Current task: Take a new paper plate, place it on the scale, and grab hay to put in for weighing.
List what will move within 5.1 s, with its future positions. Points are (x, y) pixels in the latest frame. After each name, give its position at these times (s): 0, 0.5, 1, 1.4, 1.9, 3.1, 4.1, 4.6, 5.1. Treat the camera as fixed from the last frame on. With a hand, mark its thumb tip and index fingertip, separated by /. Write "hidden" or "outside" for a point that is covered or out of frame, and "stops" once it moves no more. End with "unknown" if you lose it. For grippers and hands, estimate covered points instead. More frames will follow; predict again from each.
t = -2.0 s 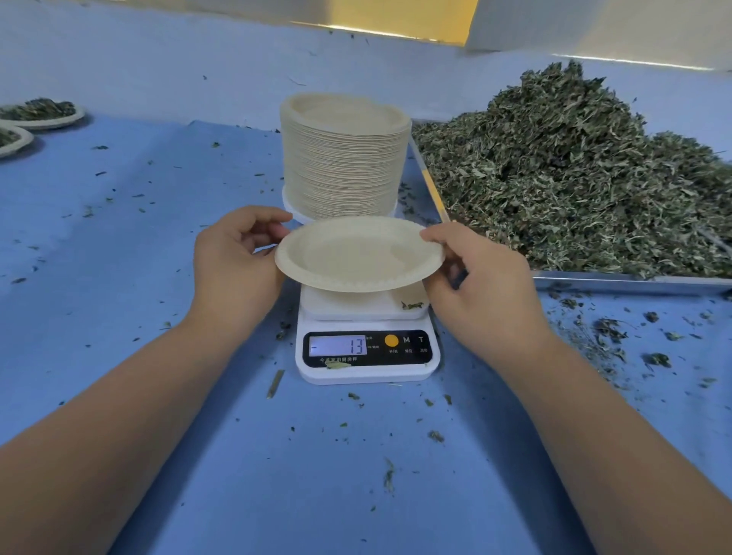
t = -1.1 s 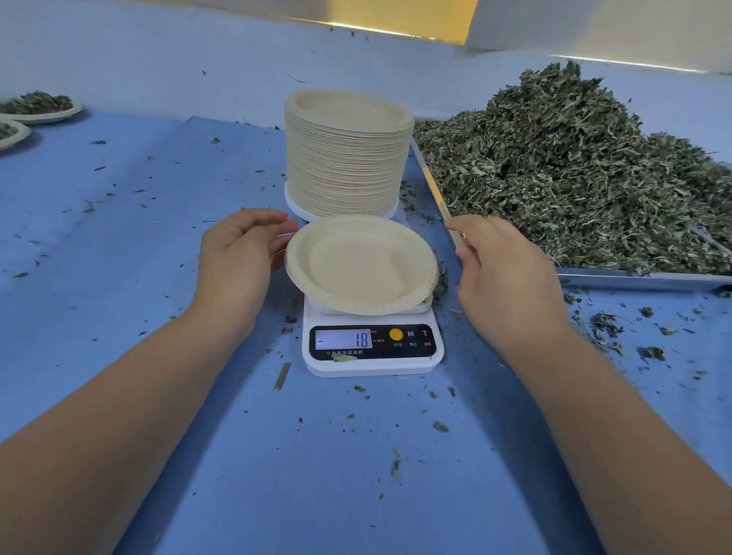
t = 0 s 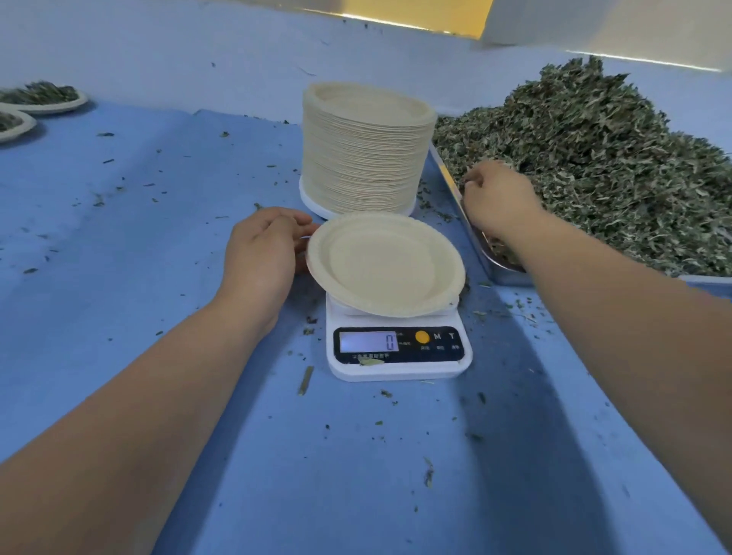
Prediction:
handful of dried hay: hidden hidden (490, 206) (495, 216) (519, 189) (386, 264) stops
left hand: (284, 231)/(306, 223) (284, 229)/(313, 226) (288, 231)/(320, 227) (282, 233)/(308, 223) (281, 233)/(309, 224) (289, 236)/(313, 230) (289, 240)/(315, 235) (314, 218)/(336, 222) (322, 208)/(331, 197)
right hand: (473, 183)/(470, 184) (474, 205)/(487, 196) (473, 219)/(480, 189) (485, 221)/(497, 215) (506, 187)/(524, 177) (383, 213)/(390, 192) (491, 239)/(512, 274) (456, 239)/(455, 247) (445, 247)/(436, 232)

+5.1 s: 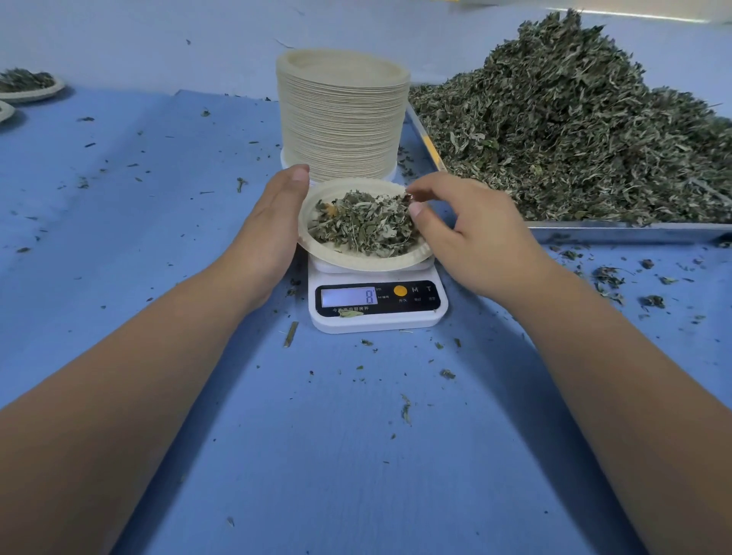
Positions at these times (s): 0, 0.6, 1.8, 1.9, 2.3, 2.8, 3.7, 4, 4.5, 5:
left hand: (297, 171)/(309, 163) (296, 171)/(314, 167) (318, 175)/(330, 161) (343, 188)/(348, 160) (365, 200)/(377, 173) (335, 189)/(348, 160) (329, 194)/(354, 178) (293, 175)/(321, 158) (284, 174)/(300, 158) (285, 176)/(301, 165)
right hand: (417, 202)/(410, 190) (397, 203)/(396, 194) (408, 189)/(395, 172) (402, 191)/(391, 176) (388, 198)/(376, 183) (460, 171)/(448, 159) (368, 218)/(360, 233) (409, 176)/(425, 227) (425, 184)/(416, 193) (352, 191)/(353, 159)

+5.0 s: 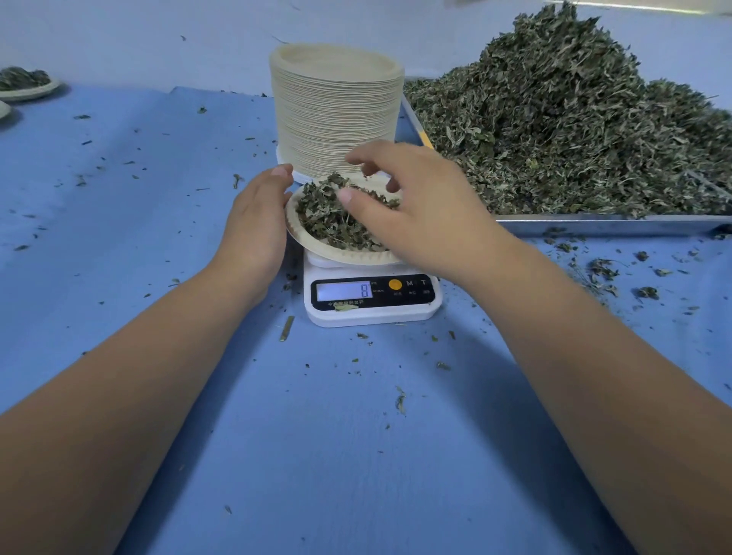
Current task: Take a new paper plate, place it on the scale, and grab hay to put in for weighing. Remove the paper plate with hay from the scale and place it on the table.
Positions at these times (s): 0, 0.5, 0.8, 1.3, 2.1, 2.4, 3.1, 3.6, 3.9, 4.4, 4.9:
beige paper plate: (356, 220) (356, 220) (356, 220) (356, 220) (356, 220) (362, 219) (211, 187) (56, 158) (47, 124) (77, 95) (89, 90)
handful of dried hay: (344, 215) (344, 215) (344, 215) (344, 215) (344, 215) (355, 219) (194, 187) (36, 156) (32, 122) (63, 93) (77, 87)
small tuft of dried hay: (335, 187) (329, 174) (362, 149) (413, 125) hidden hidden hidden hidden hidden hidden hidden
left hand: (280, 172)/(297, 161) (277, 177)/(297, 169) (275, 173)/(297, 168) (283, 173)/(304, 167) (286, 174)/(312, 175) (288, 173)/(318, 177) (149, 160)/(163, 147) outside outside/(4, 138) outside outside/(7, 112)
right hand: (346, 186)/(348, 154) (311, 161)/(314, 166) (350, 136)/(349, 140) (404, 116)/(399, 114) (373, 169)/(371, 171) (408, 176)/(425, 188) (228, 221)/(260, 219) (62, 193)/(102, 188) (63, 154)/(92, 149) (73, 111)/(105, 104) (81, 104)/(114, 100)

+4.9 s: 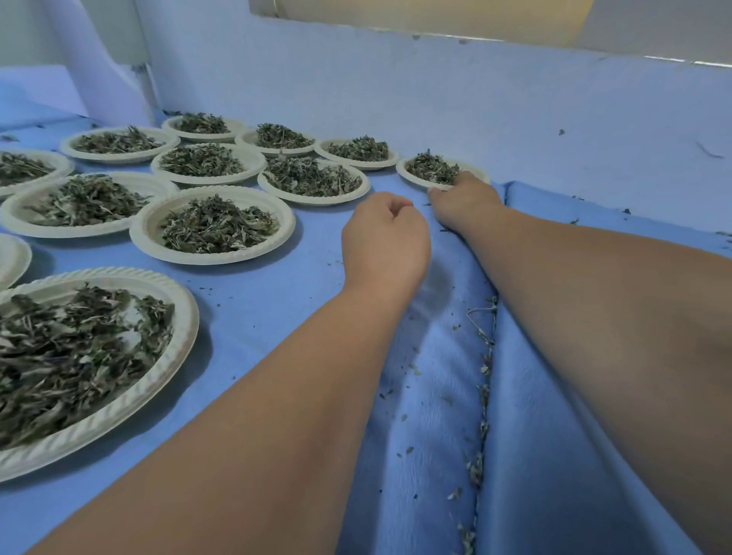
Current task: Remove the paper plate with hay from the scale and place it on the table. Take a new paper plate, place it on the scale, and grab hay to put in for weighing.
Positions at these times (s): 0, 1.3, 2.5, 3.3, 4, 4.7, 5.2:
beige paper plate: (441, 173) (459, 177) stops
handful of dried hay: (432, 168) (454, 172) stops

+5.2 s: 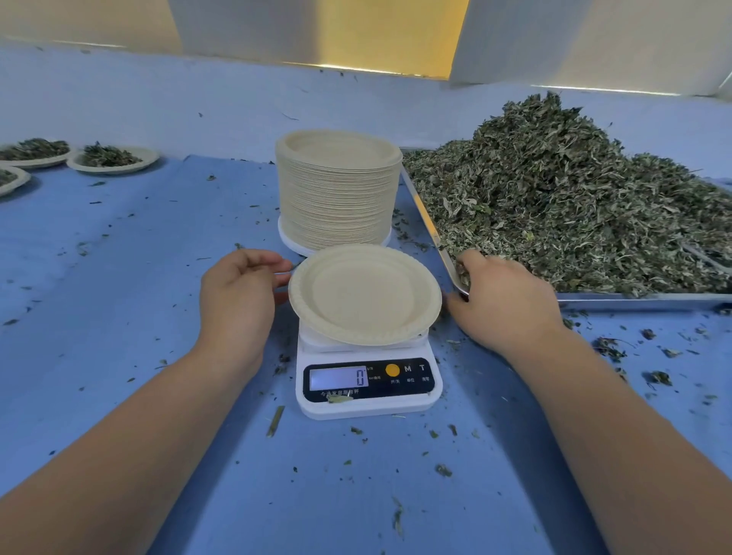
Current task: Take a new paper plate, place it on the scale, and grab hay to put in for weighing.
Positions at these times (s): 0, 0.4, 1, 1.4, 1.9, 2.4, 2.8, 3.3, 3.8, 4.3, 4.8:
handful of dried hay: hidden hidden (476, 268) (468, 220) (347, 297) stops
pinch of dried hay: hidden hidden hidden hidden hidden hidden hidden hidden (454, 225) (454, 226) (358, 236)
right hand: (445, 287)/(463, 270) (450, 287)/(469, 289) (454, 256)/(482, 287) (456, 208)/(482, 246) (335, 240)/(344, 259) (435, 243)/(452, 248) (432, 237)/(451, 273) (460, 248)/(483, 279) (449, 214)/(473, 247) (444, 213)/(472, 230) (334, 221)/(360, 230)

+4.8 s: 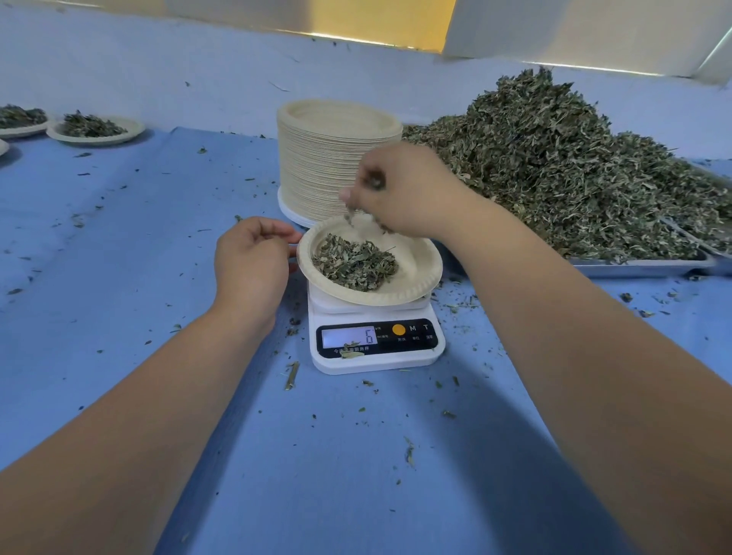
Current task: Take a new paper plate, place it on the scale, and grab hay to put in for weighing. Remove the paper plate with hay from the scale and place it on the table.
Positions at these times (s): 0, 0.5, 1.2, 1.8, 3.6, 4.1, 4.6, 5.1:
beige paper plate: (369, 260) (369, 260) (369, 260) (369, 258) (32, 207) (37, 168) (33, 160) (31, 160)
handful of dried hay: (353, 263) (353, 263) (353, 263) (358, 258) (21, 205) (27, 166) (26, 159) (23, 157)
pinch of dried hay: (363, 206) (384, 239) (384, 239) (384, 238) hidden hidden hidden hidden
left hand: (278, 256)/(291, 233) (278, 256)/(293, 235) (278, 257)/(294, 237) (307, 215)/(321, 224) unknown
right hand: (341, 189)/(365, 199) (405, 208)/(390, 211) (457, 240)/(445, 232) (435, 237)/(432, 237) (39, 226)/(96, 226) (39, 188)/(88, 184) (34, 177)/(89, 165) (28, 174)/(89, 156)

